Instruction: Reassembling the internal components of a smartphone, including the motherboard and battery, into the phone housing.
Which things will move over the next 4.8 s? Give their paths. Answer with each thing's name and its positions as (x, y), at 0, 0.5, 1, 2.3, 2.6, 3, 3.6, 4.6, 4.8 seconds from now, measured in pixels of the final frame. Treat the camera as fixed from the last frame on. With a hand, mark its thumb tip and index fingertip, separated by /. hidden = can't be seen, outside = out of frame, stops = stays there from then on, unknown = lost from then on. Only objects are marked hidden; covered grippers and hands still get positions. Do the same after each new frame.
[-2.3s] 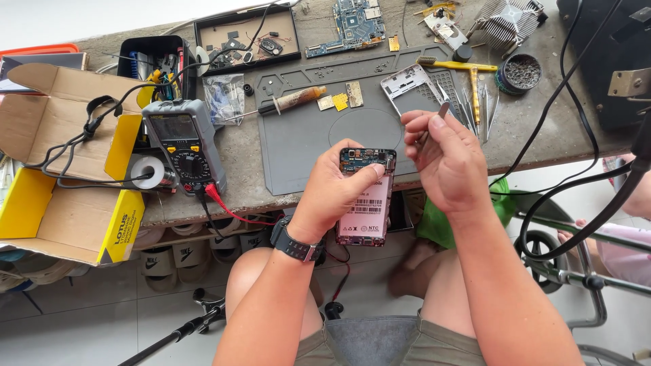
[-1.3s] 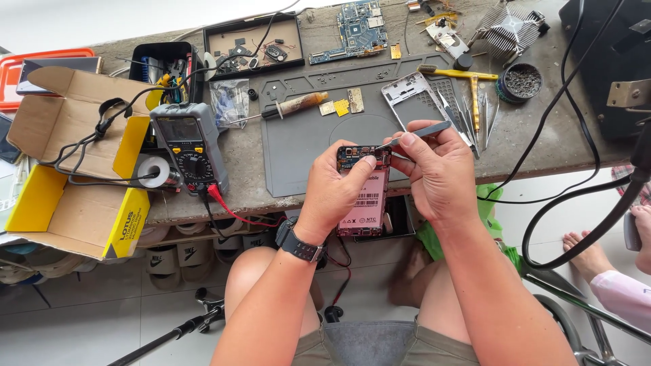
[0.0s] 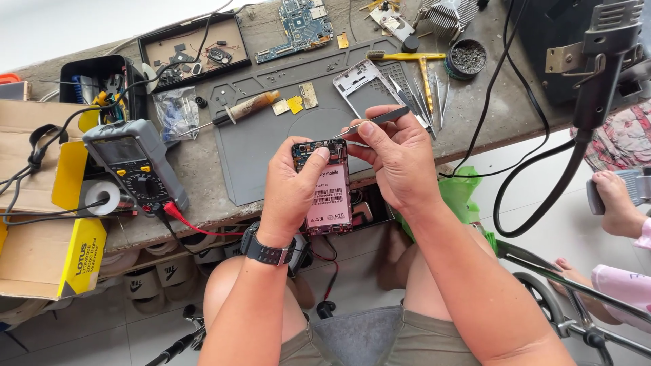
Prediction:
metal tweezers: (372, 122) (366, 126) (367, 125) (351, 150) (369, 130) (368, 125) stops
right hand: (362, 123)/(368, 113) (357, 124)/(363, 115) (357, 125)/(364, 117) (333, 151)/(337, 152) (354, 132)/(363, 126) (361, 124)/(366, 117) (352, 127)/(359, 118) stops

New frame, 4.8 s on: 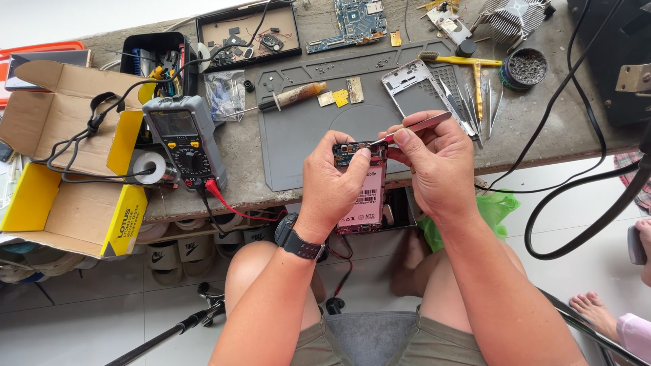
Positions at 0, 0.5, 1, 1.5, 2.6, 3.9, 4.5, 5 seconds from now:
opened smartphone with white battery label: (362, 187) (363, 191) (360, 194) (360, 194) (353, 201) (354, 200) (358, 201) (351, 175)
metal tweezers: (412, 128) (447, 123) (407, 149) (406, 149) (402, 153) (407, 153) (408, 155) (430, 123)
left hand: (363, 153)/(357, 150) (365, 155)/(361, 152) (366, 156)/(363, 154) (367, 157)/(364, 154) (365, 161)/(362, 157) (370, 157)/(364, 157) (369, 158)/(363, 155) (344, 130)/(344, 130)
right hand: (398, 127)/(407, 122) (436, 119)/(431, 119) (386, 150)/(378, 144) (388, 150)/(378, 146) (379, 156)/(367, 155) (378, 157)/(369, 151) (381, 155)/(372, 149) (435, 113)/(409, 120)

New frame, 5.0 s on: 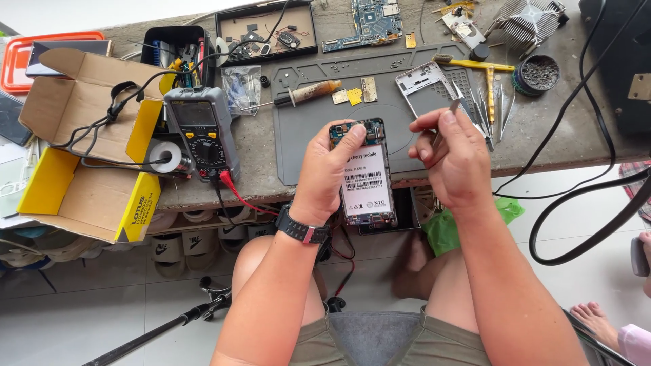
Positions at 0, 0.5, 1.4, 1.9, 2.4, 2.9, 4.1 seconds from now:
opened smartphone with white battery label: (363, 172) (370, 170) (378, 179) stops
metal tweezers: (444, 124) (434, 138) (426, 145) (430, 142) (428, 145) (432, 144) (438, 141)
left hand: (359, 127)/(358, 128) (362, 129)/(367, 128) (375, 138)/(379, 130) (378, 140)/(383, 130) (378, 140)/(381, 130) (379, 142)/(384, 131) (381, 144)/(386, 135)
right hand: (449, 114)/(423, 120) (410, 130)/(408, 124) (398, 137)/(398, 129) (399, 135)/(400, 129) (397, 140)/(400, 131) (398, 137)/(401, 130) (398, 140)/(405, 135)

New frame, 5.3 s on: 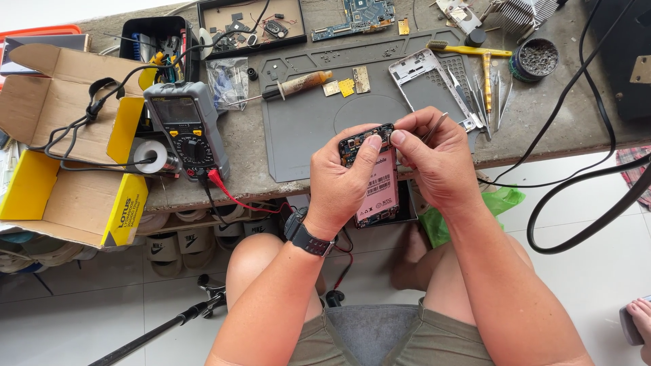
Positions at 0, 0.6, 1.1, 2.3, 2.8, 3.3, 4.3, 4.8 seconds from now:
metal tweezers: (432, 131) (430, 130) (429, 130) (431, 130) (431, 135) (426, 139) (424, 138) (419, 139)

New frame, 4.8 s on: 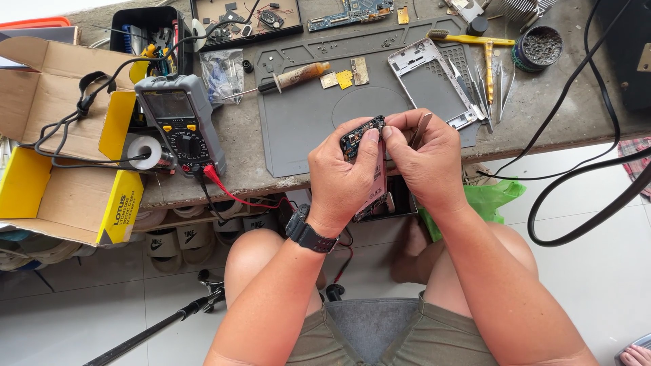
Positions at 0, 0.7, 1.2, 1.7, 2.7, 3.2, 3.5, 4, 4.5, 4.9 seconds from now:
metal tweezers: (419, 132) (419, 131) (418, 135) (408, 139) (417, 142) (412, 154) (421, 150) (429, 145) stops
left hand: (368, 129)/(372, 118) (362, 130)/(368, 120) (363, 124)/(367, 116) (362, 130)/(366, 121) (356, 123)/(362, 116) (353, 122)/(357, 113) (353, 123)/(356, 113) (364, 128)/(365, 119) stops
right hand: (389, 130)/(391, 129) (386, 130)/(386, 126) (389, 132)/(388, 130) (386, 132)/(383, 134) (387, 127)/(383, 122) (382, 131)/(377, 121) (380, 132)/(375, 120) (390, 125)/(388, 118) stops

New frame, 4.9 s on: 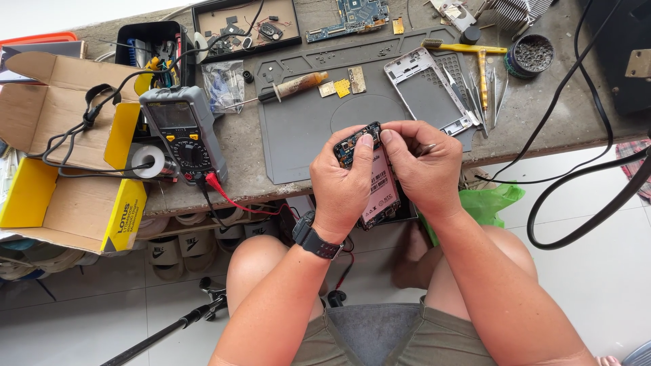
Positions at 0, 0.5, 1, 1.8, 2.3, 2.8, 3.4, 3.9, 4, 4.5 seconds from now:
opened smartphone with white battery label: (370, 175) (369, 175) (369, 182) (370, 181) (364, 181) (370, 166) (323, 116) (326, 118) stops
metal tweezers: (422, 151) (421, 147) (429, 144) (428, 142) (421, 141) (445, 128) (434, 138) (425, 147) (424, 147) hidden
left hand: (363, 137)/(367, 129) (365, 136)/(367, 128) (361, 132)/(363, 130) (368, 136)/(369, 131) (372, 142)/(367, 127) (361, 144)/(366, 117) (341, 125)/(332, 107) (352, 132)/(337, 111) stops
right hand: (388, 131)/(385, 130) (386, 132)/(384, 129) (385, 130)/(386, 125) (387, 131)/(392, 125) (382, 132)/(383, 119) (401, 126)/(398, 114) (363, 158)/(372, 141) (393, 135)/(393, 126) (389, 136)/(391, 126) (387, 133)/(383, 127)

